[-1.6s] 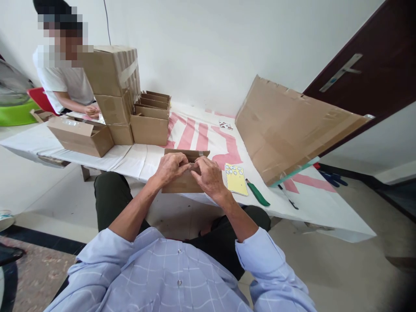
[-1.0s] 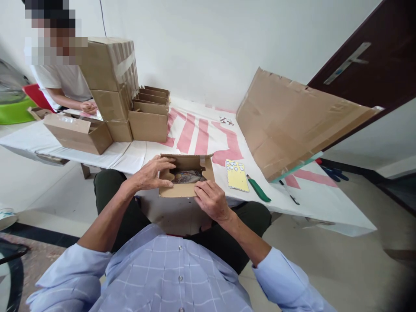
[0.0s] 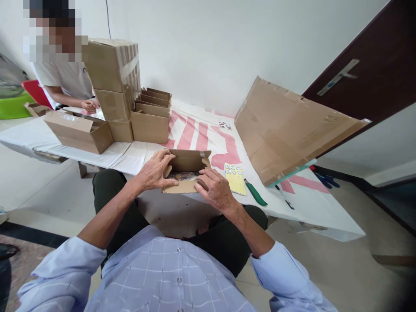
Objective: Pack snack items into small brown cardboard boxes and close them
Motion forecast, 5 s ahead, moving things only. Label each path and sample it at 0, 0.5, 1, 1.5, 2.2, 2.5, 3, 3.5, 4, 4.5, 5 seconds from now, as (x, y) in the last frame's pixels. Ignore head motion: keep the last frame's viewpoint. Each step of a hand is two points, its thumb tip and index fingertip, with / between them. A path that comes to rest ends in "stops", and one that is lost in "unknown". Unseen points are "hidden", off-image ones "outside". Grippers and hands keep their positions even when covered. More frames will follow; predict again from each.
small brown cardboard box: (187, 172) (188, 170) (188, 171) (189, 171) (190, 175) (190, 174) (196, 170) (202, 169) (201, 169) (195, 160) (200, 160)
left hand: (179, 183)/(177, 158) (177, 183)/(173, 155) (178, 180)/(173, 156) (177, 179)/(172, 158) (175, 181)/(175, 162) (175, 179)/(175, 160) (186, 163)/(183, 154) unknown
right hand: (196, 182)/(197, 182) (204, 160)/(204, 152) (203, 151)/(201, 154) (203, 149)/(202, 155) (209, 146)/(208, 150) (197, 155)/(200, 159) (201, 147)/(199, 151) (207, 148)/(210, 153) (207, 148)/(208, 151) (201, 160)/(197, 160) (195, 172)/(192, 173)

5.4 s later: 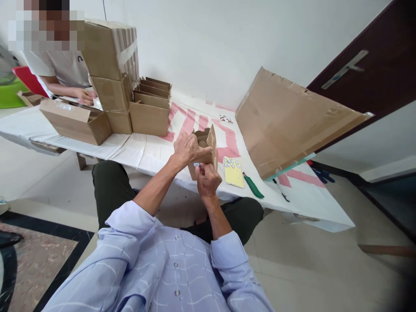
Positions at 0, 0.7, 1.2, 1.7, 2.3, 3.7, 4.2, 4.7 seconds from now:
small brown cardboard box: (204, 153) (205, 152) (205, 152) (206, 151) (188, 156) (174, 160) (170, 161) (162, 156)
left hand: (209, 149)/(196, 142) (210, 150)/(195, 144) (210, 150)/(194, 143) (210, 151)/(195, 144) (177, 158)/(170, 148) (159, 161)/(158, 141) (155, 163)/(151, 140) (142, 158)/(139, 133)
right hand: (198, 165)/(196, 166) (201, 168)/(197, 169) (200, 167)/(198, 170) (198, 168)/(195, 174) (233, 172)/(233, 175) (227, 170)/(226, 172) (250, 184)/(253, 185) (259, 182)/(256, 182)

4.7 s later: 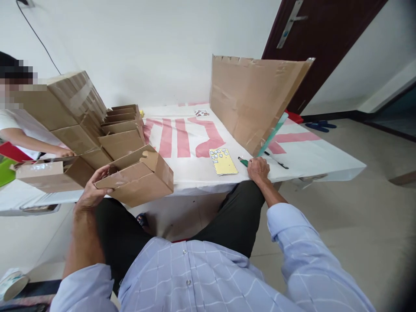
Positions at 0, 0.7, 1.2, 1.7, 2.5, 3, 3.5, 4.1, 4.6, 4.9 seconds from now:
small brown cardboard box: (138, 177) (154, 184) (159, 192) (154, 189) (150, 172) (153, 146) (146, 144) stops
colorful snack packet: hidden hidden (160, 194) (164, 192) (147, 155) (153, 158) (150, 171) (150, 163) (160, 172) (160, 170)
left hand: (118, 187)/(113, 164) (142, 197)/(142, 176) (148, 210)/(142, 190) (152, 206)/(148, 184) (145, 179)/(139, 159) (146, 153)/(141, 136) (149, 168)/(151, 168) (143, 164)/(143, 166) (153, 173)/(151, 174) (152, 171)/(150, 172)
right hand: (250, 161)/(248, 163) (167, 173)/(168, 180) (182, 193)/(178, 186) (175, 189)/(169, 188) (166, 148)/(166, 152) (170, 154)/(170, 157) (168, 170)/(161, 163) (162, 158)/(168, 156) (169, 168)/(173, 166) (169, 164)/(173, 165)

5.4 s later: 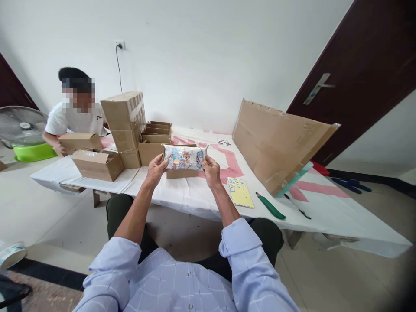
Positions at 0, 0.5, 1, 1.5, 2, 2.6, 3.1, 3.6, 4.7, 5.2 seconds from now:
small brown cardboard box: (183, 170) (183, 170) (183, 170) (183, 170) (184, 158) (193, 158) (204, 165) (204, 167) (203, 174) (200, 173)
colorful snack packet: (185, 158) (185, 161) (171, 186) (169, 181) (160, 169) (160, 162) (156, 163) (157, 152) (162, 142) (171, 138)
left hand: (170, 160)/(170, 156) (170, 163)/(169, 157) (162, 185)/(158, 182) (160, 181)/(167, 178) (150, 168)/(153, 167) (154, 165)/(155, 161) (160, 169)/(154, 167) (163, 156)/(159, 154) (167, 146)/(164, 145) (180, 141)/(178, 141)
right hand: (200, 158)/(198, 158) (201, 162)/(199, 160) (180, 190)/(183, 187) (169, 182)/(173, 185) (193, 167)/(205, 156) (197, 166)/(208, 151) (206, 179)/(218, 164) (208, 181)/(219, 167) (208, 186)/(221, 170) (207, 186)/(218, 168)

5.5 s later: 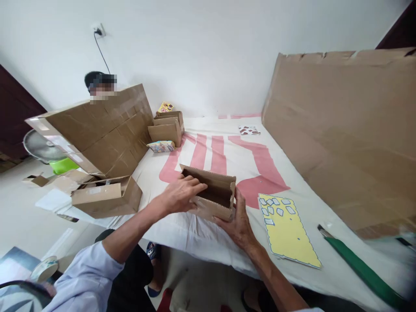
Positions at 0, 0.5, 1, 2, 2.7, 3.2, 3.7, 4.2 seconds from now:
small brown cardboard box: (208, 193) (161, 152) (154, 149) stops
small brown cardboard box: (106, 197) (106, 197) (106, 197) (114, 197) (157, 196) (168, 228) stops
left hand: (197, 205)/(202, 192) (155, 156)/(152, 158) (153, 162)/(151, 151) (100, 196)/(94, 187) (142, 212)/(139, 213) (134, 220)/(141, 225) (143, 219)/(151, 211) (142, 220)/(149, 208)
right hand: (214, 214)/(235, 186) (212, 215)/(218, 194) (211, 214)/(214, 195) (155, 217)/(159, 194) (176, 198)/(184, 180) (198, 213)/(196, 216) (194, 205)/(196, 215) (196, 206)/(195, 206)

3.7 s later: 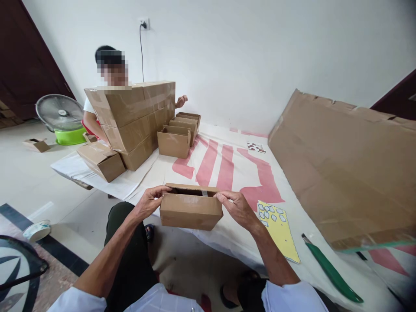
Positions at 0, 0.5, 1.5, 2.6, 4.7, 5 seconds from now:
green utility knife: (332, 270) (332, 270) (332, 270) hidden hidden (309, 246)
left hand: (170, 196)/(172, 192) (170, 196)/(172, 190) (171, 197)/(172, 189) (167, 199)/(170, 194) (167, 201)/(172, 185) (166, 203)/(171, 184)
right hand: (217, 193)/(214, 202) (216, 195)/(215, 195) (204, 189)/(200, 191) unknown

